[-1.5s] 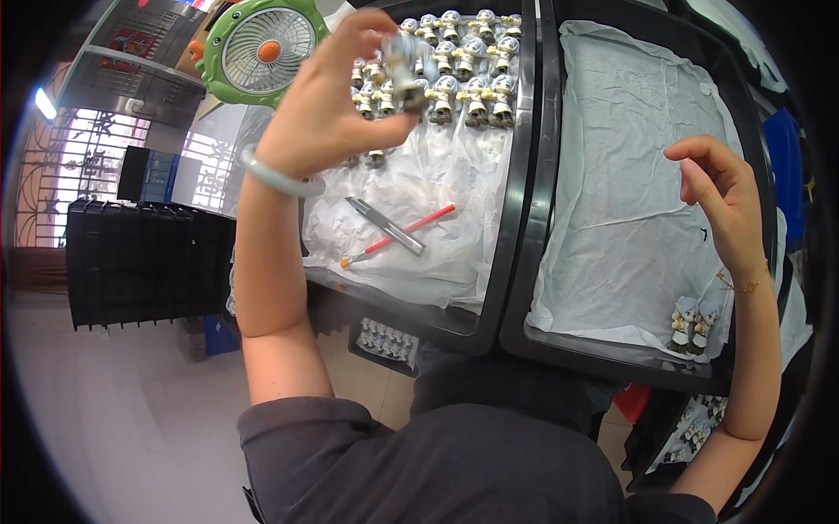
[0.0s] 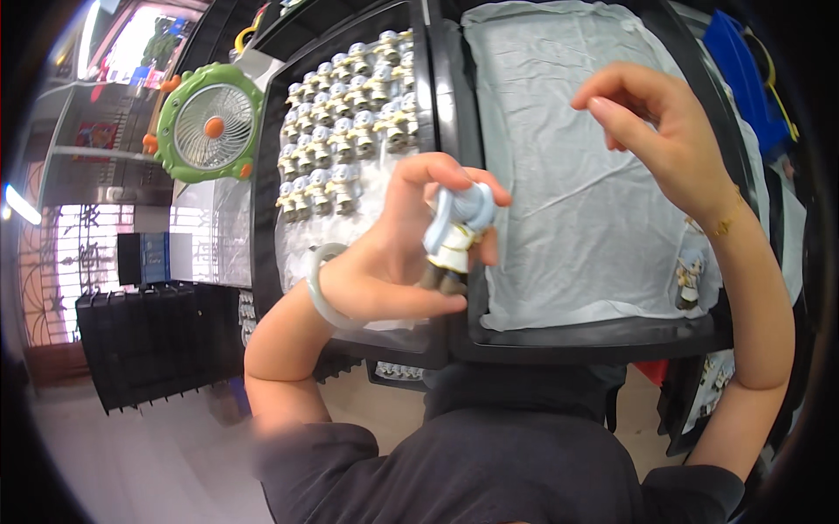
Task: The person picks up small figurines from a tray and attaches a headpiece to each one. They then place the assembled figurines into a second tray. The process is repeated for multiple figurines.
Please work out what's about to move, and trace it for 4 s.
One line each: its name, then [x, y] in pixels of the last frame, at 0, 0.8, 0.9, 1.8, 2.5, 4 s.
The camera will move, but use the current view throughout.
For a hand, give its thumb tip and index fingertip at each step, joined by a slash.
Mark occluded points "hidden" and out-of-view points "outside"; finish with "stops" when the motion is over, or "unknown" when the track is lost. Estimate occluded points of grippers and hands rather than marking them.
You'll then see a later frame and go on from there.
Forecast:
blue-haired figurine in white outfit: [455, 238] [453, 250] [456, 251] [360, 179] stops
blue-haired figurine in white outfit: [690, 279] [690, 279] [690, 279] [690, 279] [682, 261] [461, 248]
left hand: [459, 318]/[460, 165] [454, 282]/[460, 191] [456, 283]/[462, 193] [353, 213]/[359, 150] [684, 243]/[674, 223] [471, 277]/[465, 190]
right hand: [596, 109]/[582, 112] [605, 120]/[591, 123] [607, 120]/[593, 123] [605, 92]/[593, 99] [638, 36]/[627, 46] [595, 119]/[586, 127]

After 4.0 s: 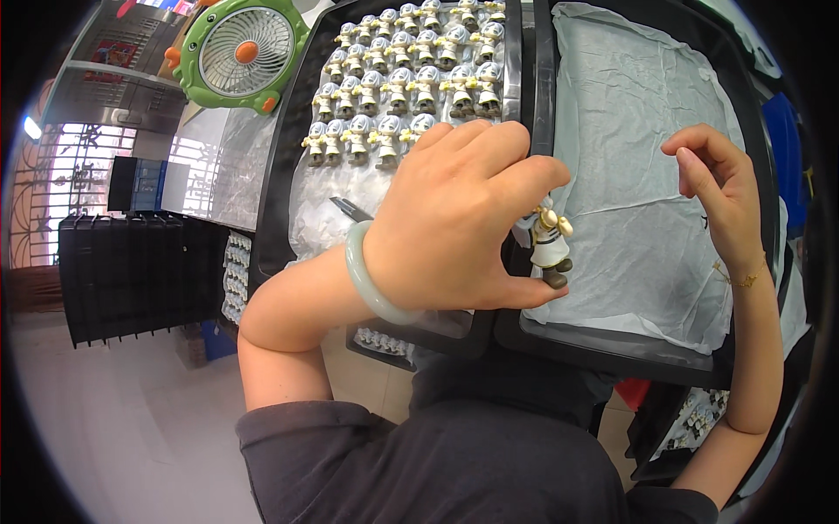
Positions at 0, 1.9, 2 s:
black tray lined with gray-white paper: [638, 183] [723, 208] [738, 217]
left hand: [533, 270]/[565, 181] [515, 335]/[521, 314] [515, 332]/[525, 312]
right hand: [680, 154]/[667, 158] [784, 260]/[787, 228] [791, 282]/[797, 245]

